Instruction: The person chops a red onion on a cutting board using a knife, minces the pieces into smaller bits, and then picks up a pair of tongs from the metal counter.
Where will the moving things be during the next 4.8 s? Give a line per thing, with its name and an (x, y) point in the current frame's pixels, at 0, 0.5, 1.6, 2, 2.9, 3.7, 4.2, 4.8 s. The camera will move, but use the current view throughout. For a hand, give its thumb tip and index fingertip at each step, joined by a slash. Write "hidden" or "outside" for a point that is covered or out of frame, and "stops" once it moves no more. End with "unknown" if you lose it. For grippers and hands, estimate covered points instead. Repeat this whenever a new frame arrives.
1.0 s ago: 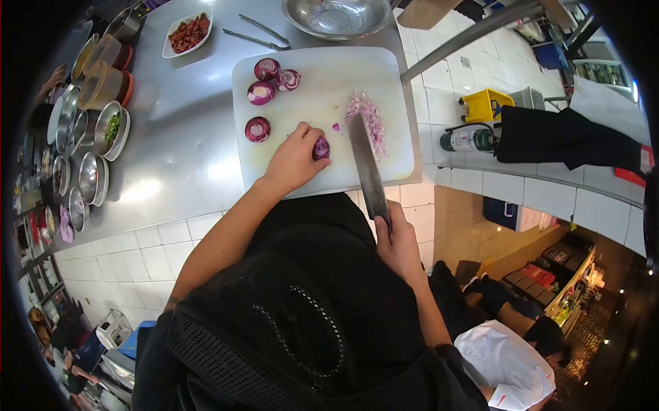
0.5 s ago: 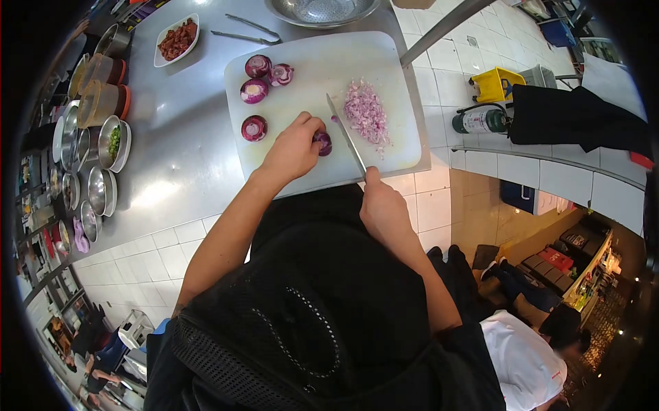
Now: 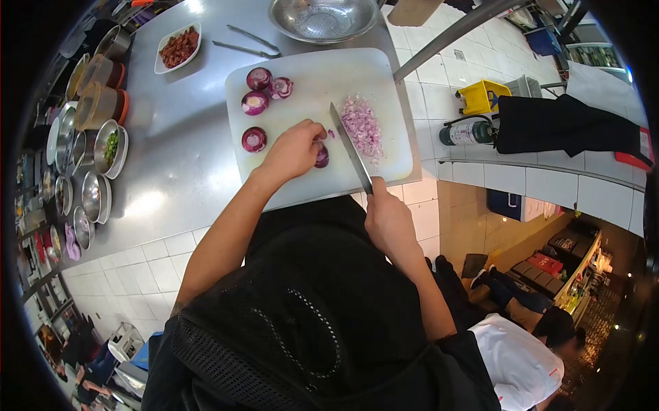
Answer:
chef's knife: (353, 154) (352, 157) (335, 155) (335, 148) (330, 153) (328, 129) (314, 127) (336, 142)
left hand: (314, 146)/(322, 138) (323, 135)/(321, 134) (314, 154)/(320, 149) (310, 153)/(319, 150) (310, 153)/(317, 150) (330, 165)/(326, 143) (331, 158)/(328, 149) (330, 164)/(328, 156)
right hand: (372, 199)/(375, 191) (370, 208)/(372, 195) (360, 207)/(360, 192) (360, 195)/(360, 180) (355, 202)/(354, 180) (295, 162)/(291, 138) (293, 160)/(288, 137) (355, 183)/(354, 163)

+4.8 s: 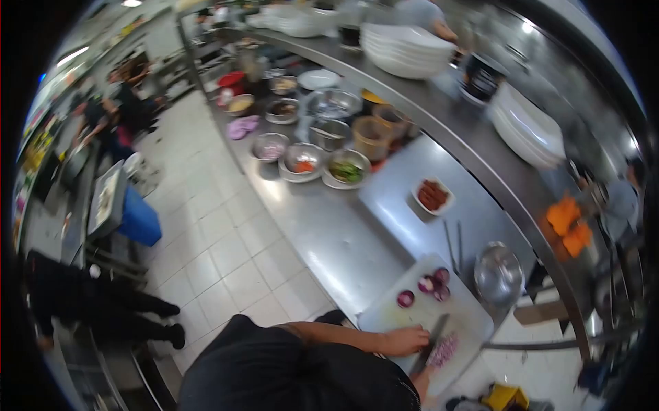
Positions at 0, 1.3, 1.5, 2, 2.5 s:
right hand: (413, 373)/(424, 364) (415, 376)/(426, 368) (411, 371)/(423, 363) (409, 368)/(418, 363) (441, 323)/(449, 314)

